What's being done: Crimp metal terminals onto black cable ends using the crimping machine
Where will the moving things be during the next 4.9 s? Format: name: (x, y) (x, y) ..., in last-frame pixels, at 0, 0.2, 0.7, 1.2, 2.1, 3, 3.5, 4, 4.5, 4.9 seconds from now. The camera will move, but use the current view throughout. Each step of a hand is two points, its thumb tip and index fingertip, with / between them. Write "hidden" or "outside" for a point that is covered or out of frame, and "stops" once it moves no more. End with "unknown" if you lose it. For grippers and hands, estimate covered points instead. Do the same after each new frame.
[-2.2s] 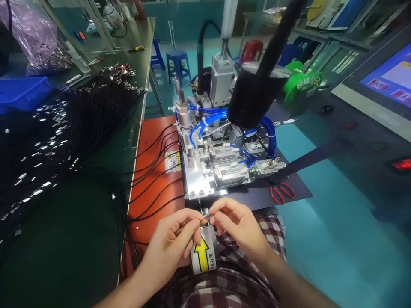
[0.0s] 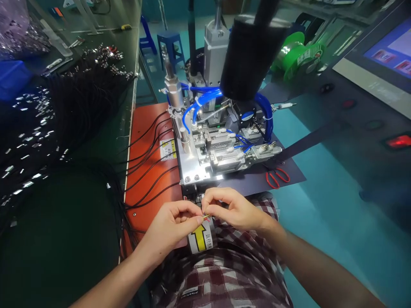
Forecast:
black cable with stripped wire ends: (204, 216) (203, 212) (202, 213) (201, 213) (201, 211) (202, 211) (203, 212) (202, 197) stops
left hand: (209, 216)/(205, 221) (205, 212)/(203, 216) (205, 212)/(200, 218) (204, 211)/(199, 219) (203, 208)/(199, 217) (203, 210)/(201, 219) (206, 213)/(203, 219) (192, 204)/(202, 198) stops
right hand: (205, 208)/(206, 215) (208, 205)/(208, 212) (205, 216)/(207, 223) (204, 211)/(207, 216) (203, 210)/(206, 215) (206, 209)/(205, 213) (206, 208)/(208, 215) (207, 192)/(211, 200) stops

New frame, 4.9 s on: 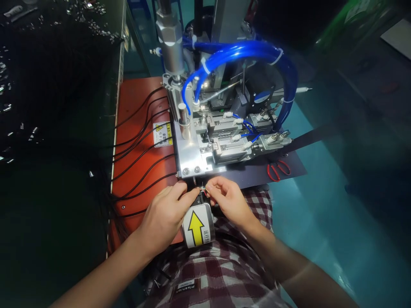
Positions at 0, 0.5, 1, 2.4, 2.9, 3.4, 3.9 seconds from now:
left hand: (190, 198)/(199, 189) (193, 199)/(200, 190) (191, 198)/(199, 192) (182, 198)/(196, 191) (182, 199)/(196, 192) (184, 199)/(197, 192) (185, 199)/(198, 192)

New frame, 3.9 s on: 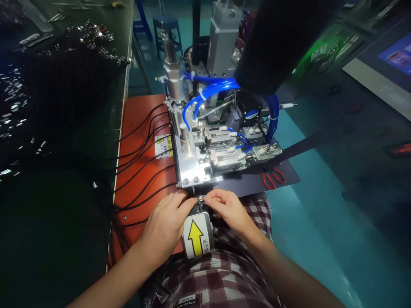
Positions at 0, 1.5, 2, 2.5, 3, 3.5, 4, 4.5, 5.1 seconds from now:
black cable with stripped wire ends: (198, 199) (198, 199) (172, 206) (148, 189) stops
black cable with stripped wire ends: hidden hidden hidden hidden (133, 272) (161, 236) (189, 230) (199, 218) (199, 223)
left hand: (186, 208)/(198, 201) (187, 211)/(197, 201) (165, 237)/(168, 210) (163, 233)/(166, 206) (144, 244)/(161, 248) (139, 238)/(148, 244) (176, 241)/(185, 235) (198, 217)/(200, 206) (200, 222)/(199, 214)
right hand: (205, 198)/(209, 207) (203, 192)/(206, 200) (203, 194)/(206, 203) (228, 199)/(224, 207) (238, 207)/(236, 211) (227, 220)/(220, 226) (203, 229)/(204, 239) (206, 220)/(207, 221) (206, 215)/(209, 223)

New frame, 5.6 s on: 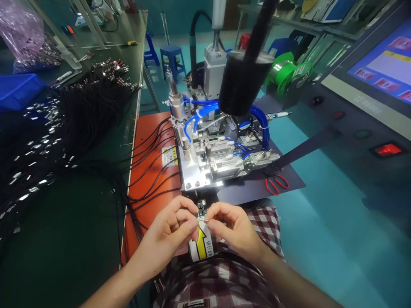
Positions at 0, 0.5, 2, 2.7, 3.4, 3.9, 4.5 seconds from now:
left hand: (199, 216)/(197, 215) (206, 222)/(202, 225) (203, 217)/(202, 223) (202, 216)/(200, 225) (202, 218)/(202, 226) (202, 217)/(201, 227) (202, 229)/(203, 225)

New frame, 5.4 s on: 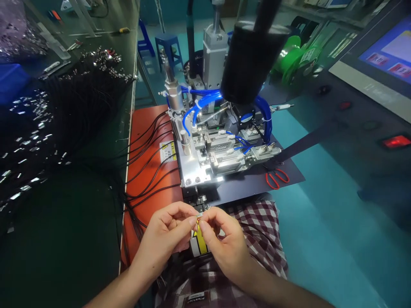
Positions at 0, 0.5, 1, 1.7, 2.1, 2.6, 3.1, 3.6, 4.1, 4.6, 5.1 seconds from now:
left hand: (198, 216)/(198, 220) (202, 214)/(197, 223) stops
right hand: (201, 223)/(200, 231) (205, 214)/(205, 219) (204, 216)/(205, 224) (201, 217)/(205, 222) (203, 221)/(207, 226) (207, 219)/(208, 223) (206, 218)/(209, 225) (204, 218)/(206, 222) (204, 218)/(208, 224) (204, 216)/(207, 222) (201, 218)/(201, 220)

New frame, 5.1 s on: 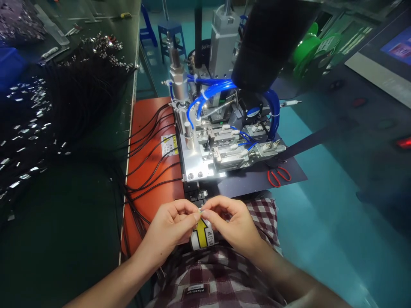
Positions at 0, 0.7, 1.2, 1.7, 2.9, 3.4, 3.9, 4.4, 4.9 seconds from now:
black cable with stripped wire ends: (200, 212) (204, 205) (204, 193) stops
left hand: (204, 212)/(198, 220) (202, 209)/(205, 209) (191, 202)/(204, 193) (190, 202)/(204, 192) (190, 201)/(203, 194) stops
right hand: (203, 212)/(202, 214) (213, 199)/(214, 207) (209, 189)/(212, 195) (209, 189)/(211, 195) (208, 188)/(212, 195) (208, 188)/(211, 195) (208, 188)/(211, 194) (206, 187)/(208, 191) (211, 187)/(212, 194)

